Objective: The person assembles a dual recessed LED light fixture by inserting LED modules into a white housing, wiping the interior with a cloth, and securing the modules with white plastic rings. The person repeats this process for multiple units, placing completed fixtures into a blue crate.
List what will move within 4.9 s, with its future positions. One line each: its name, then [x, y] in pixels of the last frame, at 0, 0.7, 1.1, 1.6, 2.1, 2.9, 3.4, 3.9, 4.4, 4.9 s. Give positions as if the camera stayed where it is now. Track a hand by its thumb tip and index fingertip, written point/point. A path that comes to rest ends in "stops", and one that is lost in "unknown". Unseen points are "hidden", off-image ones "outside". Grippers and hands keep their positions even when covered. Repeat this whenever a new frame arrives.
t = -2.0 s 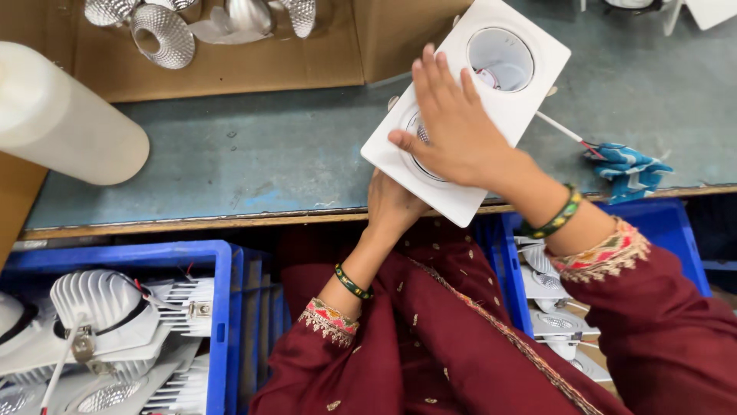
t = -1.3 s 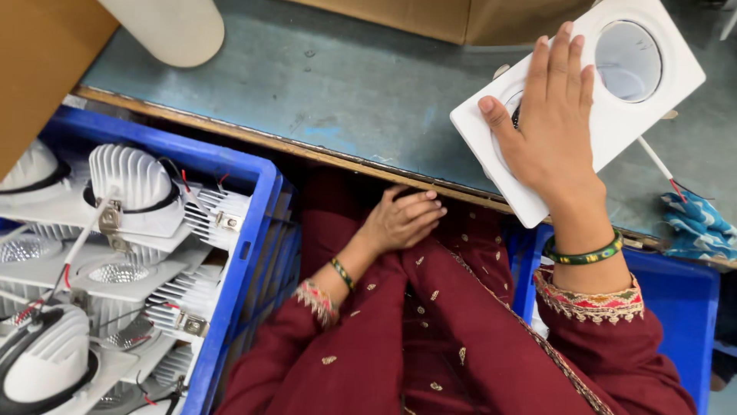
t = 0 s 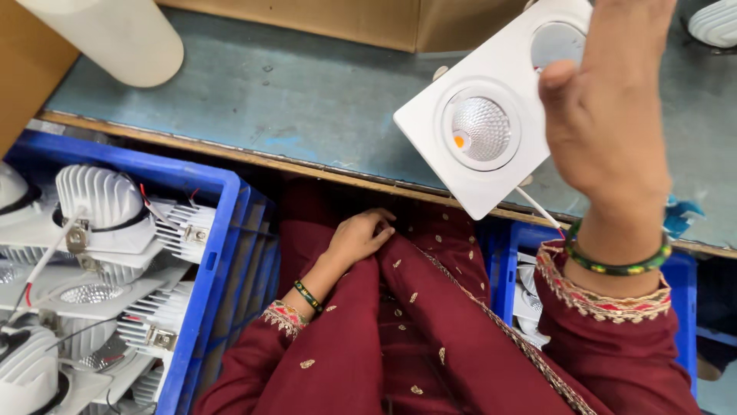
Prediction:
white dual recessed light fixture: [516, 92] [536, 118] [518, 90] [510, 102] [504, 111] [498, 124] [489, 126] [485, 132] [488, 134] [484, 122]
silver faceted reflector cup: hidden hidden outside outside [412, 7] [570, 74] [574, 60] [571, 40] [569, 41] [548, 59]
left hand: [391, 232]/[392, 221] [459, 194]/[430, 111] [480, 173]/[469, 117] [477, 185]/[465, 136] [478, 175]/[455, 110] [447, 190]/[434, 146] [446, 198]/[440, 155] [435, 214]/[427, 171] [438, 217]/[431, 170] [444, 223]/[436, 170]
right hand: [497, 56]/outside [478, 101]/[508, 42] [443, 26]/outside outside [423, 40]/outside [544, 115]/[559, 43] [549, 121]/[539, 61] [556, 113]/[546, 67] [550, 111]/[544, 70] [546, 121]/[543, 86]

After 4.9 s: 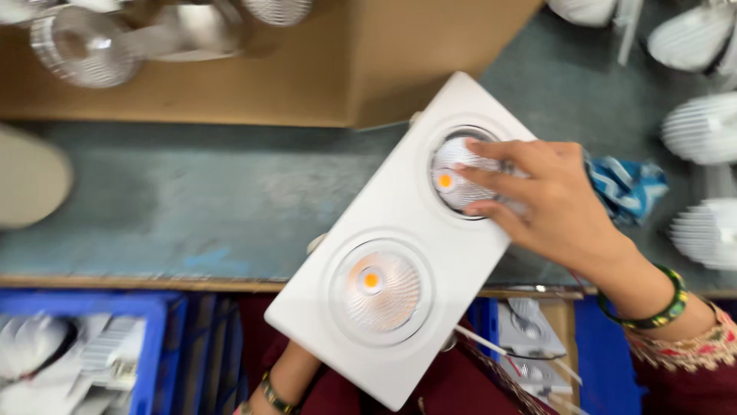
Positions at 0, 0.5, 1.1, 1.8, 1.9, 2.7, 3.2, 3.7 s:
white dual recessed light fixture: [415, 231] [441, 203] [417, 223] [396, 240] [397, 240] [423, 238] [433, 220] [437, 217]
silver faceted reflector cup: [465, 173] [442, 188] hidden hidden hidden [397, 224] hidden hidden
bunch of white plastic rings: hidden hidden outside outside outside outside [176, 123] [209, 153]
left hand: [397, 324]/[379, 263] [409, 297]/[385, 240] [387, 259]/[393, 226] [391, 258]/[391, 211] [392, 259]/[393, 216] [389, 326]/[372, 237] [404, 308]/[373, 239] [406, 298]/[381, 245]
right hand: [481, 216]/[471, 180] [344, 208]/[315, 157] outside outside outside outside [220, 151]/[193, 118] [278, 210]/[218, 166]

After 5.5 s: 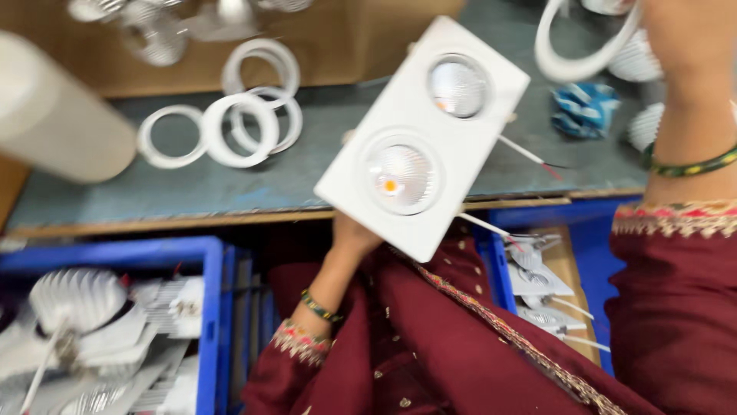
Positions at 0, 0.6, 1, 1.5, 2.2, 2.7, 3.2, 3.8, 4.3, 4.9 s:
white dual recessed light fixture: [426, 133] [410, 134] [416, 136] [425, 140] [428, 136] [428, 133] [430, 134] [433, 136] [441, 140] [438, 139]
white plastic ring: hidden [549, 122] [569, 88] [471, 80] [467, 78] [461, 77] [458, 80] [464, 83] [465, 86] [457, 87]
left hand: [403, 210]/[385, 182] [389, 214]/[378, 189] [393, 215]/[378, 187] [403, 214]/[378, 176] [405, 214]/[381, 177] [406, 211]/[386, 181] [413, 212]/[391, 180] [414, 212]/[389, 176] [425, 217]/[397, 180] [420, 215]/[394, 179]

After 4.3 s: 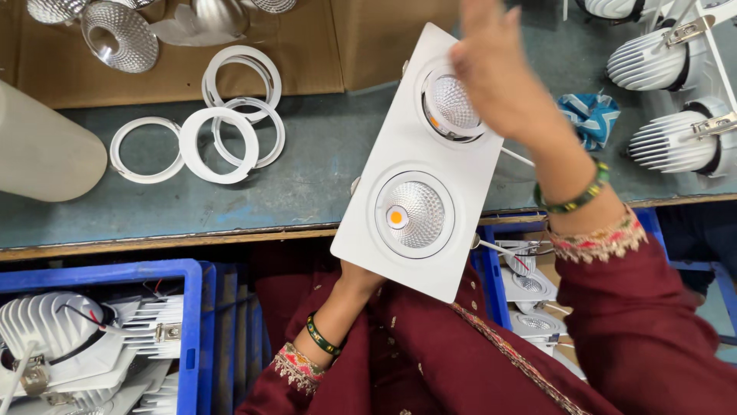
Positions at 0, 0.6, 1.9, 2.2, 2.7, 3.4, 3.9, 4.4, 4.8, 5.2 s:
white dual recessed light fixture: [432, 159] [428, 158] [424, 146] [424, 142] [414, 176] [414, 165] [449, 173] [492, 176] [488, 176] [486, 172]
silver faceted reflector cup: [456, 101] [446, 103] hidden [450, 88] [470, 139] [459, 115] [477, 112] [496, 114] [493, 112] [509, 124]
white plastic ring: [456, 104] [448, 104] hidden [451, 89] [471, 139] [460, 115] [478, 112] [497, 115] [494, 114] [509, 126]
left hand: [416, 242]/[386, 203] [410, 239]/[382, 201] [409, 234]/[383, 199] [404, 233]/[387, 203] [288, 210]/[275, 150] [331, 165]/[324, 161] [379, 215]/[371, 196] [437, 229]/[434, 208] [433, 230]/[433, 210] [434, 228]/[428, 205]
right hand: [449, 57]/[458, 17] [410, 80]/[455, 20] [404, 69]/[445, 18] [476, 45]/[483, 30] [519, 107]/[509, 124] [487, 85]/[487, 102] [489, 74]/[492, 79] [490, 83]/[524, 50] [468, 96]/[509, 17] [434, 126]/[455, 50]

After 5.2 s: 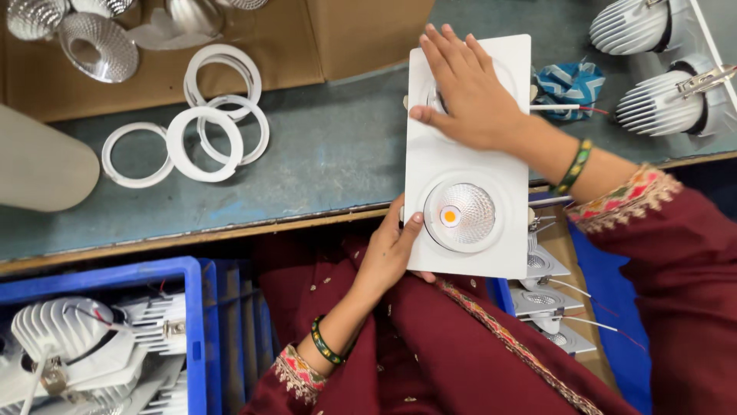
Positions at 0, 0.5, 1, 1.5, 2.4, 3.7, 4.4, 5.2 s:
white dual recessed light fixture: [468, 157] [467, 167] [458, 166] [449, 198] [540, 243] [644, 290] [627, 260] [594, 248]
silver faceted reflector cup: [486, 107] [505, 121] [488, 108] [444, 254] [512, 298] [612, 292] hidden hidden
white plastic ring: [484, 109] [502, 123] [487, 110] [444, 254] [512, 298] [612, 292] hidden hidden
left hand: [420, 216]/[415, 193] [398, 188]/[399, 173] [404, 200]/[393, 184] [395, 148]/[379, 127] [512, 190]/[505, 170] [364, 259]/[354, 245] [342, 268]/[334, 259] [348, 272]/[341, 260]
right hand: [411, 114]/[426, 36] [445, 143]/[433, 103] [542, 164]/[522, 185] [475, 197]/[462, 202] [574, 269]/[553, 267] [677, 305]/[662, 310] [647, 255]/[629, 247] [610, 242]/[591, 236]

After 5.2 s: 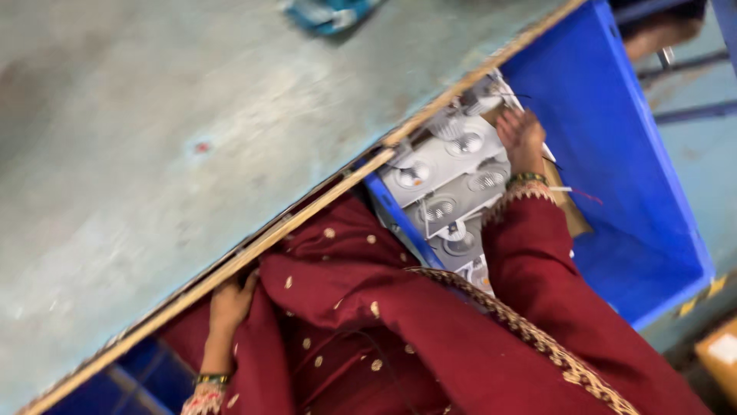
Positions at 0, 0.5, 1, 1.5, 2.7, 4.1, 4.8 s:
white dual recessed light fixture: [516, 118] [448, 133] [430, 165] [437, 171] hidden hidden hidden
white dual recessed light fixture: hidden hidden hidden hidden outside outside [218, 13]
left hand: [257, 273]/[247, 261] [196, 258]/[170, 247] [152, 229]/[124, 231] [191, 249]/[178, 240] [217, 254]/[206, 247] [213, 261]/[210, 260] [158, 227]/[129, 225]
right hand: [531, 106]/[511, 103] [431, 122]/[423, 120] [402, 162]/[395, 160] [376, 158]/[372, 160] outside outside outside

